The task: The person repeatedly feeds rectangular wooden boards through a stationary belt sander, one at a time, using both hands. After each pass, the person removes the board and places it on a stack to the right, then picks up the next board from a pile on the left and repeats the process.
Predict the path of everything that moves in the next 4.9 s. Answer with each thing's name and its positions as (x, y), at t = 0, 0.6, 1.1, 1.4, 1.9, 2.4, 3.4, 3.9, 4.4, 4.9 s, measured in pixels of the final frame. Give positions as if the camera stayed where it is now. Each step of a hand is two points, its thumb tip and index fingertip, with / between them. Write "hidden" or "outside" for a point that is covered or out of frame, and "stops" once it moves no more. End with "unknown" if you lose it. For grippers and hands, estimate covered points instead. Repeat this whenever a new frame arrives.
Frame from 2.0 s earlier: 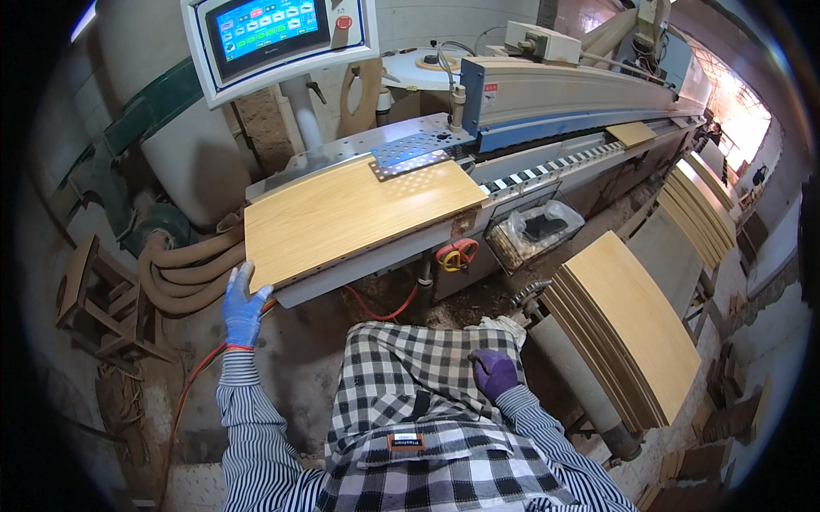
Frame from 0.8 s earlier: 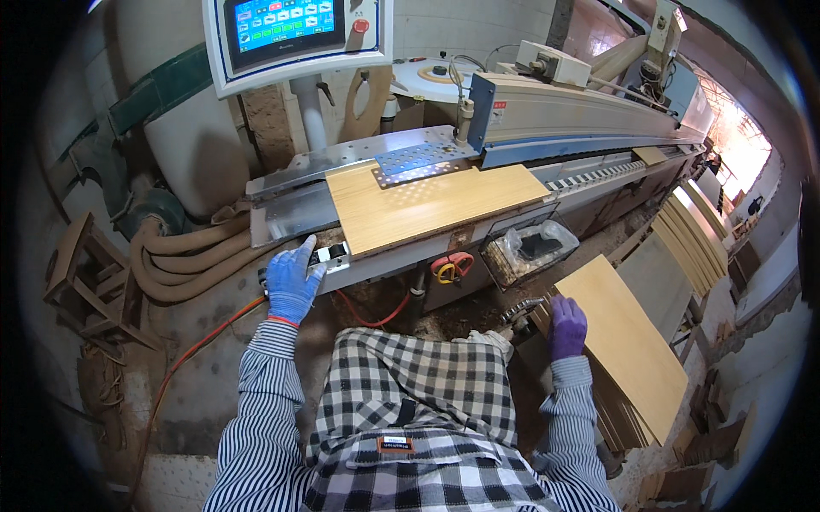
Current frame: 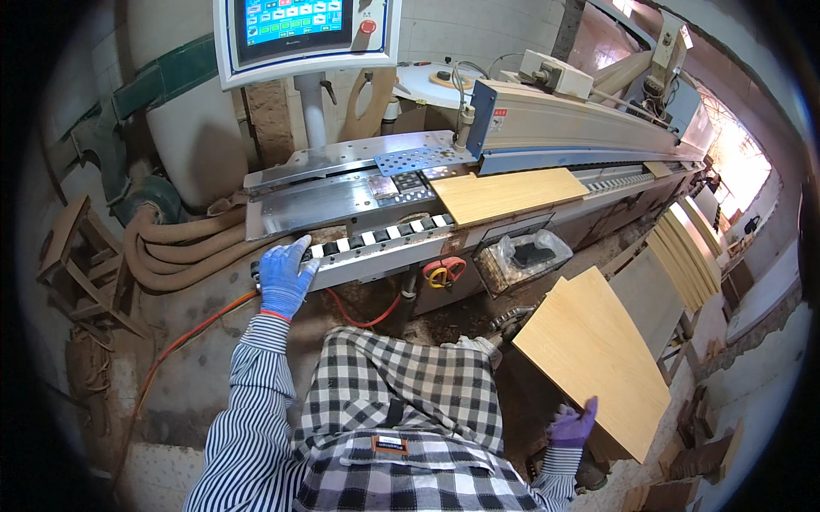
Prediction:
light wooden board: (592, 371) (547, 329) (361, 259) (331, 230) (345, 215) (352, 217) (351, 218) (365, 215) (420, 210) (598, 177)
light wooden board: (606, 301) (606, 301) (606, 301) (606, 301) (606, 301) (606, 301) (606, 301) (606, 301) (616, 354) (615, 355)
left hand: (315, 264)/(308, 238) (337, 304)/(319, 260) (290, 330)/(264, 299) (276, 291)/(253, 265) (272, 278)/(250, 253) (248, 284)/(239, 261) (243, 284)/(236, 262) (261, 278)/(250, 254) (327, 263)/(304, 234) (321, 262)/(304, 238)
right hand: (599, 399)/(578, 398) (584, 394)/(574, 388) (413, 285)/(403, 284) (441, 286)/(426, 278) (459, 375)/(462, 387) (456, 377)/(461, 388) (454, 382)/(459, 382) (460, 375)/(461, 384) (537, 312)/(542, 292) (539, 339)/(541, 324)

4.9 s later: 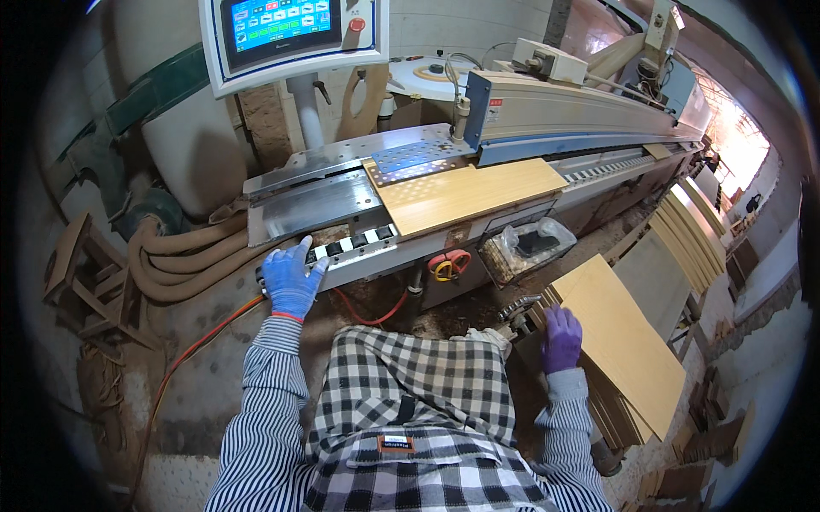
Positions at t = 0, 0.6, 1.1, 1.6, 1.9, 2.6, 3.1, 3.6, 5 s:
light wooden board: (624, 340) (613, 348) (595, 357) (455, 279) (358, 253) (346, 214) (355, 222) (368, 219) (566, 170)
left hand: (325, 262)/(307, 239) (325, 261)/(309, 238) (323, 263)/(308, 240) (356, 342)/(334, 295) (292, 328)/(267, 299) (279, 280)/(253, 256) (258, 285)/(240, 264) (258, 285)/(241, 262) (310, 264)/(303, 239)
right hand: (547, 327)/(549, 312) (599, 368)/(584, 367) (622, 401)/(610, 398) (513, 325)/(500, 322) (419, 271)/(405, 275) (482, 364)/(477, 360) (478, 367)/(476, 358) (477, 365)/(476, 359) (549, 316)/(550, 302)

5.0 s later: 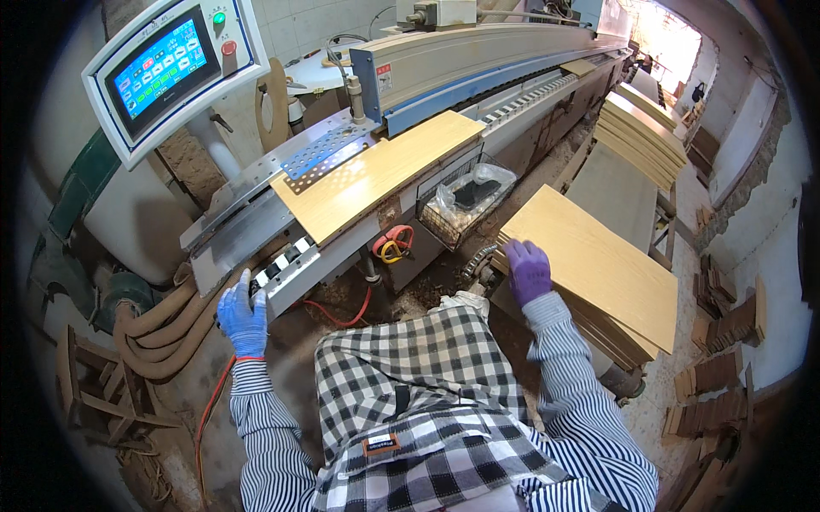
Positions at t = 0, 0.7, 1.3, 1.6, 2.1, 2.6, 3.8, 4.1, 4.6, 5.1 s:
light wooden board: (594, 265) (584, 279) (545, 272) (365, 272) (204, 281) (216, 254) (227, 244) (240, 236) (379, 139) (379, 139)
left hand: (261, 293)/(245, 272) (264, 293)/(251, 274) (279, 306)/(254, 282) (334, 361)/(295, 315) (252, 335)/(222, 318) (240, 319)/(209, 305) (231, 324)/(205, 307) (247, 312)/(217, 292) (267, 297)/(245, 268) (265, 296)/(247, 270)
right hand: (511, 261)/(506, 248) (591, 309)/(572, 316) (597, 317)/(585, 315) (475, 287)/(461, 284) (382, 262)/(366, 266) (457, 339)/(454, 333) (455, 339)/(452, 333) (476, 302)/(474, 295) (504, 244)/(498, 229) (567, 294)/(551, 302)

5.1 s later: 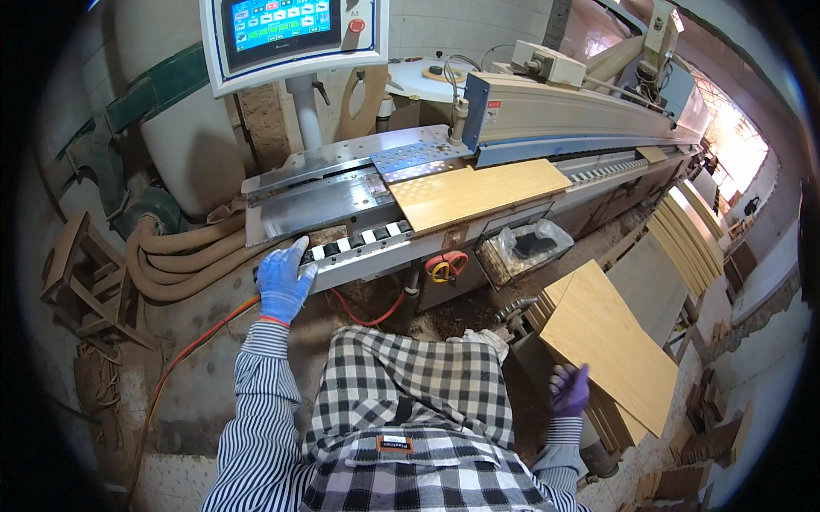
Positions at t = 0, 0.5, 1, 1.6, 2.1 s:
light wooden board: (612, 346) (585, 362) (554, 329) (341, 254) (343, 217)
left hand: (312, 269)/(305, 238) (313, 268)/(304, 239) (325, 293)/(307, 256) (286, 325)/(258, 298) (277, 280)/(250, 257)
right hand: (583, 364)/(566, 366) (597, 396)/(577, 394) (589, 386)/(580, 381) (420, 263)/(402, 268) (476, 348)/(477, 352)

